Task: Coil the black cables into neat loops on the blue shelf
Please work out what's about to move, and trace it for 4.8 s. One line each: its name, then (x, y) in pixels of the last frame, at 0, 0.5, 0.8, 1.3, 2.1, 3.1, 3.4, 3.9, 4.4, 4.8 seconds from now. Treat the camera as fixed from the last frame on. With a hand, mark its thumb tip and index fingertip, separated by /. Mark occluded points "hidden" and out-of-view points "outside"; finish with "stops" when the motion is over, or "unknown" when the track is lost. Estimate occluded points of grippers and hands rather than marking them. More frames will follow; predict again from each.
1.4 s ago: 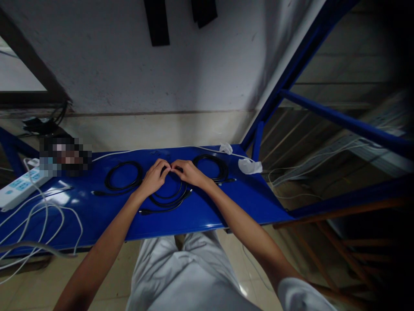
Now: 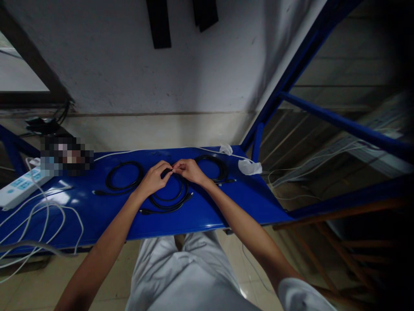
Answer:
coiled black cable: (168, 191) (168, 192) (168, 193) (168, 192) (168, 192) (168, 192) (168, 192) (165, 199) (135, 174) (123, 175)
left hand: (172, 172)/(174, 170) (172, 175)/(173, 174) (172, 176)/(173, 175) (159, 161)/(160, 161) (153, 157)/(154, 157) (167, 167)/(167, 167) (177, 214)/(174, 198) (160, 218)/(173, 210) (132, 194)/(145, 186) (128, 188)/(131, 181)
right hand: (173, 171)/(173, 170) (176, 173)/(172, 176) (176, 173)/(173, 175) (177, 166)/(175, 166) (170, 160)/(169, 160) (175, 165)/(173, 166) stops

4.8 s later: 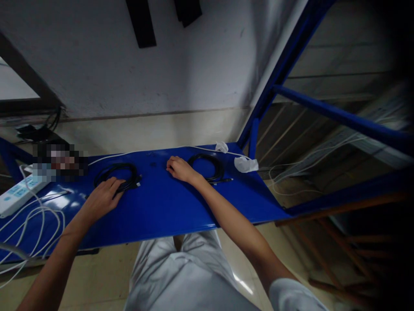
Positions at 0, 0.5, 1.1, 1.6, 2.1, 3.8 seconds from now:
coiled black cable: (206, 169) (206, 169) (203, 170) (176, 177) (169, 188) (167, 191)
left hand: (122, 191)/(126, 184) (180, 190)/(180, 189) (210, 181)/(209, 179) (179, 194)/(183, 190) (170, 210)/(174, 205) (79, 172)/(60, 168)
right hand: (168, 169)/(168, 169) (167, 169)/(167, 170) (199, 134)/(199, 137) (197, 133)/(197, 134) (166, 165)/(166, 166) (165, 174)/(165, 174)

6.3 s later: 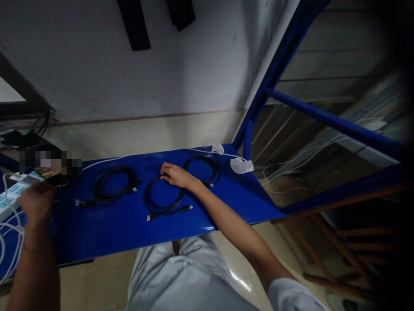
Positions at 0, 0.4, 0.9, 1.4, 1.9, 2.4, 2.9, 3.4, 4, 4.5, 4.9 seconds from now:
left hand: (57, 186)/(53, 182) (64, 172)/(54, 164) (156, 163)/(159, 162) (160, 175)/(165, 167) (160, 172)/(164, 168) (159, 171)/(163, 171) (160, 176)/(161, 175) (158, 172)/(163, 167) stops
right hand: (162, 177)/(162, 178) (161, 177)/(162, 178) (162, 176)/(162, 177) (163, 175)/(161, 177) (163, 174)/(160, 175) (163, 173)/(161, 175) (164, 173)/(161, 177) (165, 173)/(162, 176) (164, 172)/(160, 175) (165, 171)/(160, 170) (163, 171)/(161, 168)

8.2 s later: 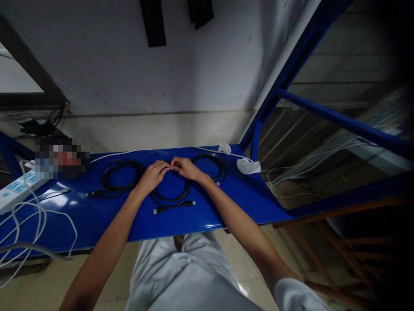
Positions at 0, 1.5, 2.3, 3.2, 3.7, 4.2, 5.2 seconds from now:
left hand: (171, 169)/(173, 169) (169, 168)/(169, 169) (170, 169)/(170, 169) (153, 163)/(158, 159) (154, 167)/(158, 166) (155, 164)/(157, 165) (168, 163)/(168, 158)
right hand: (172, 168)/(171, 168) (171, 169)/(170, 169) (173, 169)/(170, 169) (177, 163)/(172, 163) (177, 162)/(172, 162) (176, 163)/(171, 164) (166, 162)/(168, 161)

